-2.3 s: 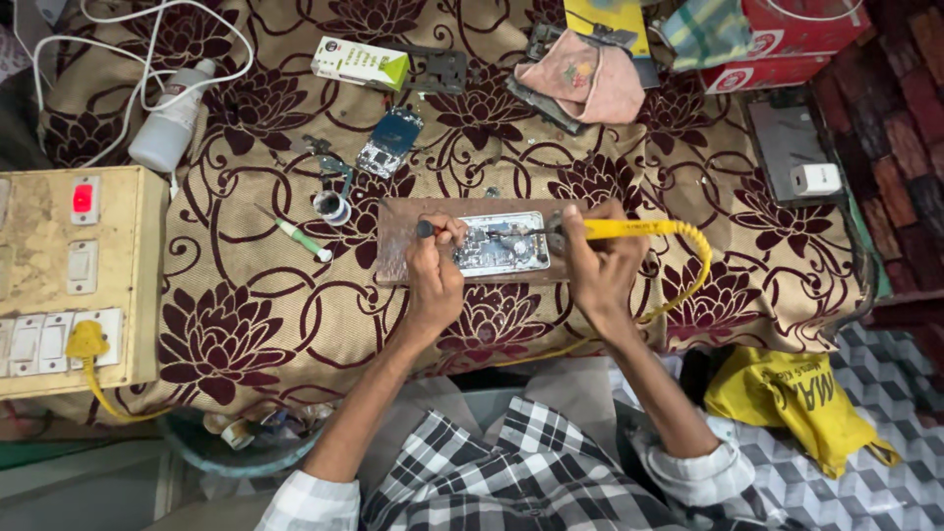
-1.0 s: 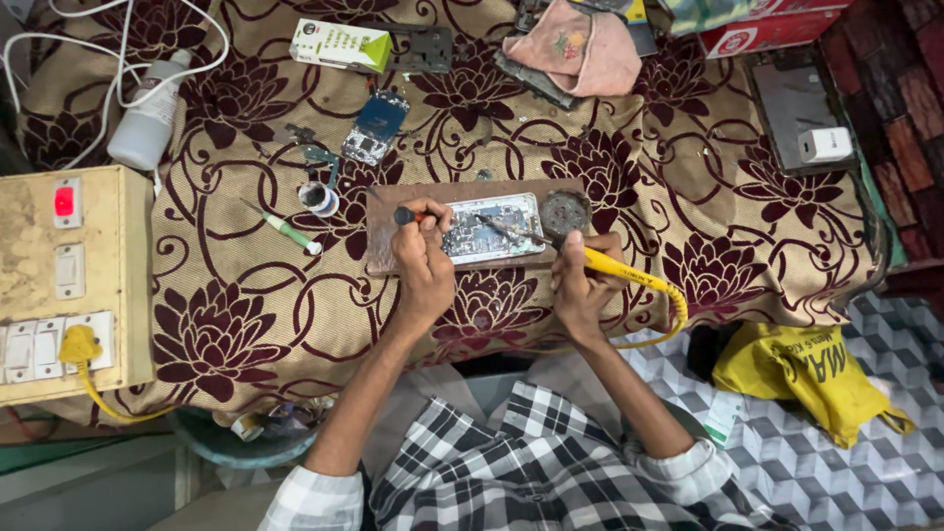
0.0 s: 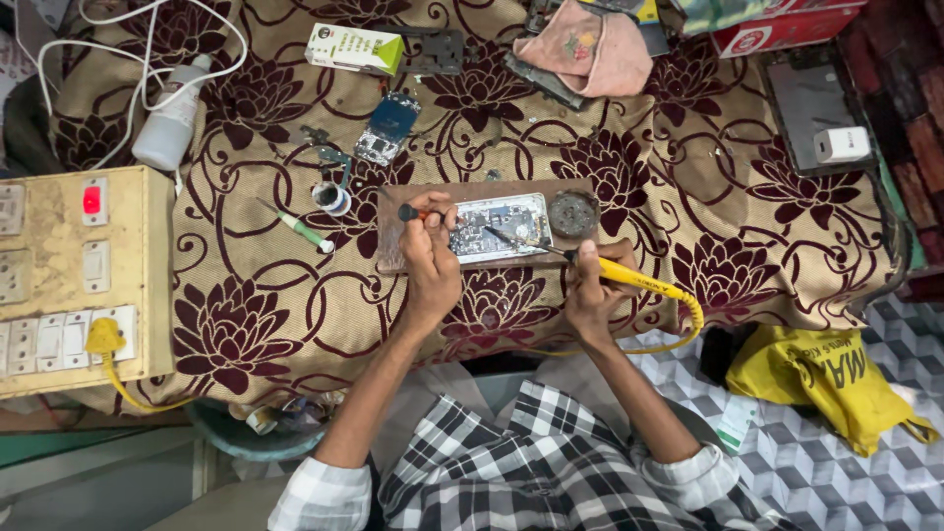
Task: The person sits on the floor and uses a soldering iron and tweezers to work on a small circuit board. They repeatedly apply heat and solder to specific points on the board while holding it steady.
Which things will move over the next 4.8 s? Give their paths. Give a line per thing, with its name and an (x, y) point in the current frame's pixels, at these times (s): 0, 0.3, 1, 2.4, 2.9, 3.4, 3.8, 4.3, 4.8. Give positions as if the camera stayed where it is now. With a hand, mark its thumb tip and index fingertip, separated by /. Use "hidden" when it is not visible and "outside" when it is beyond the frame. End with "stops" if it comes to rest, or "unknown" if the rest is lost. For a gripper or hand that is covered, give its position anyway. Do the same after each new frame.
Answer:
yellow soldering iron: (605, 268) (600, 268) (601, 282) (730, 271) (778, 329) (715, 348) (707, 361) (703, 346) (709, 368)
small black-capped screwdriver: (420, 215) (419, 215) (416, 216) hidden hidden hidden (560, 317) (547, 327) (541, 344)
round metal tin: (572, 214) (572, 214) (572, 214) (560, 209) (589, 214) (605, 255) (569, 258) (564, 268) (562, 278)
left hand: (434, 218)/(448, 208) (433, 219)/(446, 204) (429, 215)/(438, 199) (589, 241)/(533, 205) (601, 232)/(569, 192) (606, 281)/(579, 225) (579, 286)/(545, 233) (559, 301)/(531, 246) (535, 306)/(521, 258)
right hand: (588, 245)/(590, 261) (581, 247)/(583, 259) (578, 255)/(584, 267) (765, 263)/(734, 293) (785, 309)/(760, 319) (701, 331)/(712, 329) (687, 325)/(696, 340) (681, 317)/(688, 321) (681, 332)/(691, 355)

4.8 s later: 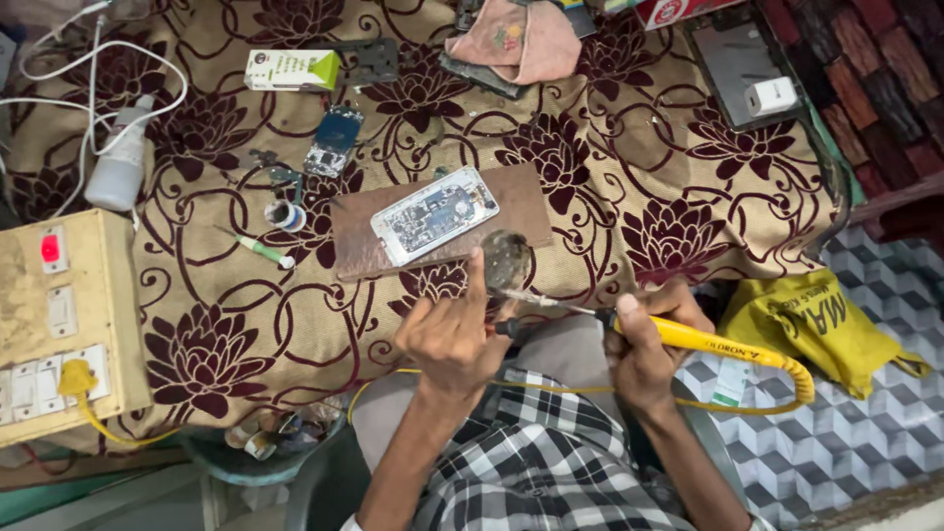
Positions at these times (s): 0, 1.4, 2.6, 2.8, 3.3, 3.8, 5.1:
yellow soldering iron: (664, 330) (740, 275) (587, 253) (593, 247) (586, 229) (571, 227) (558, 247)
small black-capped screwdriver: (501, 327) hidden (314, 214) (295, 213) (335, 219) (376, 197) (362, 226)
round metal tin: (504, 260) (533, 195) (526, 198) stops
left hand: (492, 292)/(472, 246) (554, 218)/(507, 196) (328, 207)/(354, 216) (314, 207)/(331, 199) (337, 212)/(355, 210) (360, 200)/(385, 201) (354, 224)/(377, 226)
right hand: (633, 298)/(647, 320) (734, 258)/(732, 248) (578, 239)/(570, 246) (583, 233)/(573, 235) (580, 219)/(568, 221) (562, 233)/(566, 222) (544, 236)/(547, 240)

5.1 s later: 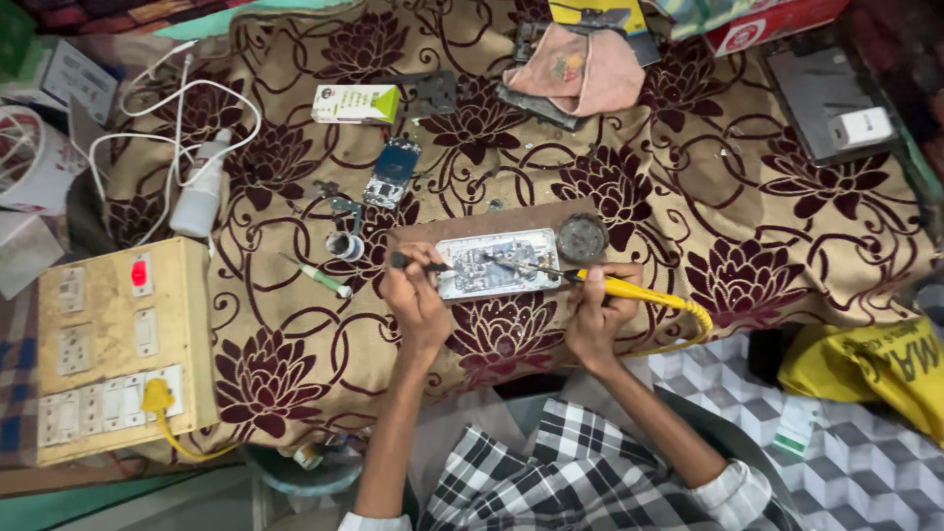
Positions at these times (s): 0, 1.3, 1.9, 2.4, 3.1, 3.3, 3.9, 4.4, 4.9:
yellow soldering iron: (611, 285) (631, 275) (615, 284) (615, 278) (610, 283) (610, 284) (606, 283) stops
right hand: (597, 273)/(599, 276) (616, 265)/(618, 262) (597, 272)/(603, 271) (597, 268)/(602, 271) (590, 271)/(599, 274) (589, 272)/(599, 272) (587, 271)/(590, 275) (578, 269)/(584, 267) (580, 268)/(582, 268)

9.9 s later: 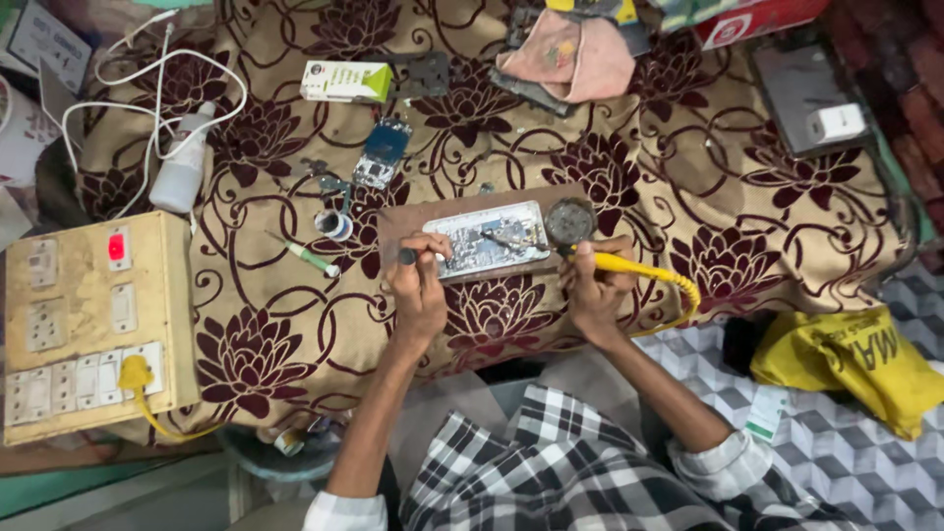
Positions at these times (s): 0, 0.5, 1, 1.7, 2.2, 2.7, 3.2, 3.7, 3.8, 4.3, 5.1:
yellow soldering iron: (605, 261) (611, 258) (608, 262) (606, 268) (611, 254) (612, 256) (613, 256) stops
right hand: (587, 246)/(590, 250) (591, 247)/(595, 248) (587, 247)/(591, 249) (586, 250)/(597, 253) (590, 241)/(594, 245) (590, 242)/(597, 248) (592, 240)/(596, 247) (605, 234)/(606, 243) stops

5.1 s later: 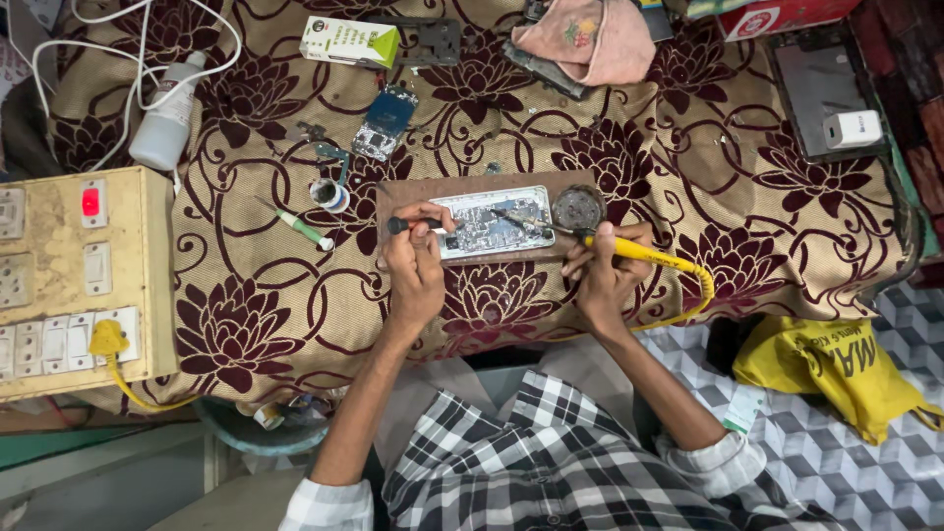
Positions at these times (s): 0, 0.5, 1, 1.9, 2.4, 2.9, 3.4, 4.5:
right hand: (605, 228)/(606, 237) (607, 227)/(613, 238) (611, 227)/(611, 242) (603, 230)/(602, 241) (602, 230)/(605, 242) (600, 231)/(601, 241) (586, 233)/(592, 241) (584, 227)/(587, 235)

